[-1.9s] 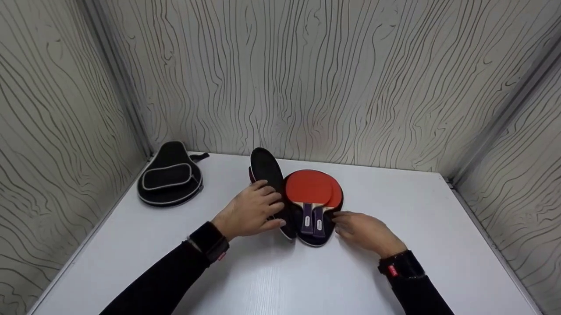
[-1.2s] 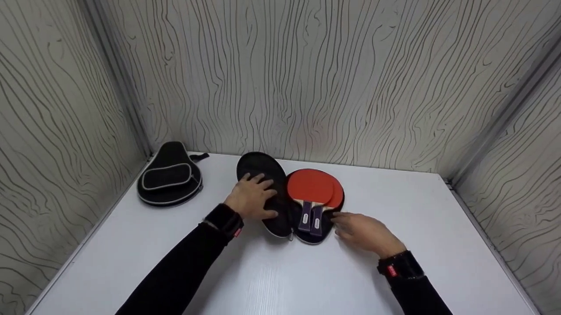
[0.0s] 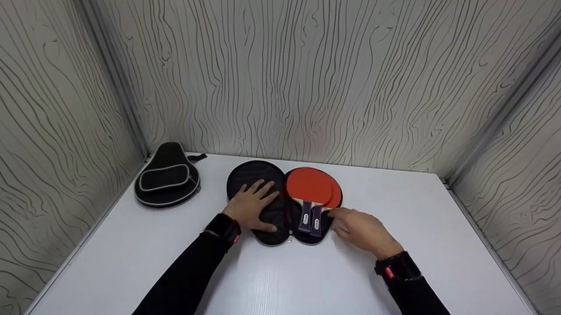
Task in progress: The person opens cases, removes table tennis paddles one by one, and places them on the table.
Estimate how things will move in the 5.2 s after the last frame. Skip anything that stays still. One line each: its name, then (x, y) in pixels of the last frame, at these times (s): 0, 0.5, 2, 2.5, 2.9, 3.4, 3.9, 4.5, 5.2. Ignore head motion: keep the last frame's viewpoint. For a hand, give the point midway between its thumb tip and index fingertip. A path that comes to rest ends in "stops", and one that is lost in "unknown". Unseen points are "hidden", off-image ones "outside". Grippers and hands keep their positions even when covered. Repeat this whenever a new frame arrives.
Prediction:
red table tennis paddle: (309, 192) (309, 192) (309, 191) (317, 185) (322, 183) (336, 177) (362, 174) (388, 174) (413, 178)
right hand: (338, 230) (323, 228) (316, 221) (334, 206) (347, 200) (364, 197) (388, 197) (413, 197) (438, 200)

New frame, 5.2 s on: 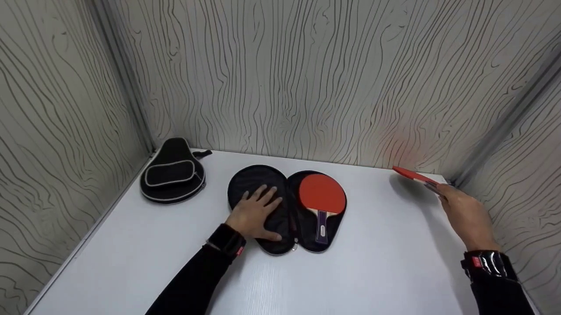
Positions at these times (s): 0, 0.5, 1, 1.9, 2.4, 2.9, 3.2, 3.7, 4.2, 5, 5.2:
red table tennis paddle: (421, 179) (429, 183) (434, 185) (429, 193) stops
right hand: (445, 202) (454, 204) (453, 210) (439, 226) unknown

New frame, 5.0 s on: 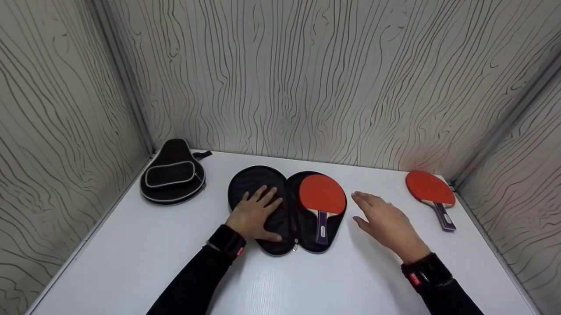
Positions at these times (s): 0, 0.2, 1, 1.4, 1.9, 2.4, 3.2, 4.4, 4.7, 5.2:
red table tennis paddle: (323, 200) (323, 200) (323, 200) (322, 200) (322, 200) (323, 200) (324, 201) (328, 191) (330, 187) (335, 184)
right hand: (362, 214) (354, 219) (332, 237) (330, 244) (330, 245) (330, 245) (332, 245) (342, 218) (349, 209) (360, 205)

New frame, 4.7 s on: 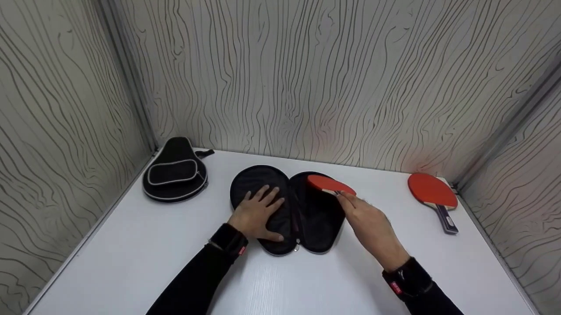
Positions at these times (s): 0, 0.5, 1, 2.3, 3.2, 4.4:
red table tennis paddle: (333, 188) (338, 185) (356, 178) (385, 182) (386, 187) (390, 190)
right hand: (352, 210) (362, 206) (377, 201) (401, 203) (401, 214) (407, 221)

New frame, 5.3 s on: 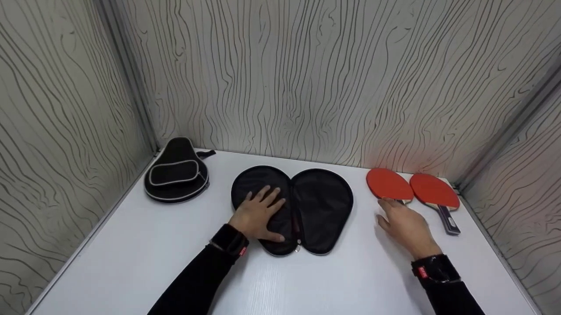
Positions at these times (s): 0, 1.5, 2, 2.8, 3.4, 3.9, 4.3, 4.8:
maroon paddle case with black lining: (293, 209) (294, 216) (294, 216) (294, 216) (295, 216) (295, 217) (292, 219) (292, 221)
left hand: (290, 226) (282, 216) (261, 194) (246, 195) (254, 185) (264, 178) (273, 176) (285, 182)
right hand: (385, 217) (333, 244) (333, 245) (345, 240) (344, 241) (338, 243) (332, 244) (329, 245)

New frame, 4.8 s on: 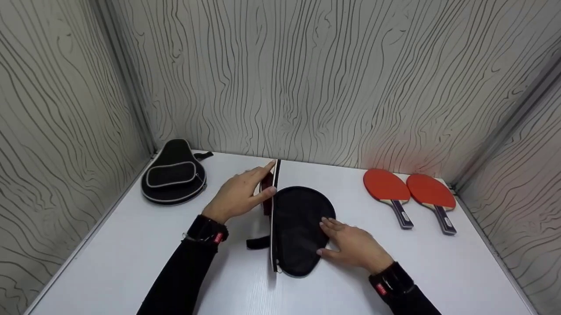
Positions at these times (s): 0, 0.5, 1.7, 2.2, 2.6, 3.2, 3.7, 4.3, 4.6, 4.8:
maroon paddle case with black lining: (289, 222) (289, 225) (290, 229) (287, 232) (288, 233) (293, 229) (302, 220) (318, 204) (329, 197) (335, 194)
left hand: (282, 183) (290, 197) (294, 212) (291, 218) (291, 219) (291, 218) (290, 218) (291, 224) stops
right hand: (326, 246) (323, 247) (334, 231) (318, 240) (296, 269) (300, 272) (309, 262) (326, 243) (335, 236) (340, 233)

